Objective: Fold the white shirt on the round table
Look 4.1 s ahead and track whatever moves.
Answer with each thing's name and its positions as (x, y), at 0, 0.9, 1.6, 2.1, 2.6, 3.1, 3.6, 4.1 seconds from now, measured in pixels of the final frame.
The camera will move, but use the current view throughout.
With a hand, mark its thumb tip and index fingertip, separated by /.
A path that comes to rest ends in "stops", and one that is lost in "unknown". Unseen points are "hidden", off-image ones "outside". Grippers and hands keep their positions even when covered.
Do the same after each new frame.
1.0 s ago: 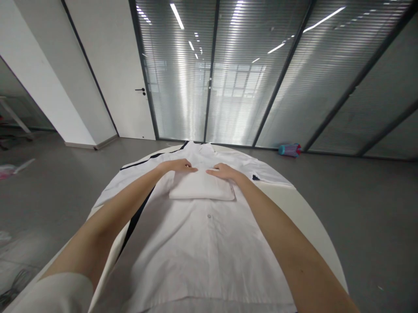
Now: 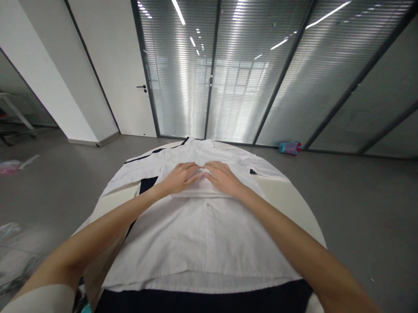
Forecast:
folded white garment: (200, 184) (211, 187) (282, 196) (297, 208) stops
white long-sleeved button-up shirt: (202, 216) (202, 216) (202, 216) (202, 216) (202, 216) (204, 205) (207, 205) (202, 215)
left hand: (200, 178)/(200, 172) (188, 189)/(198, 186) (193, 197)/(192, 180) unknown
right hand: (204, 176)/(203, 172) (202, 167)/(212, 174) (282, 177)/(279, 181) (295, 195)/(297, 185) (300, 178)/(297, 177) (287, 184)/(286, 183) (288, 149)/(288, 148) (216, 201)/(207, 194)

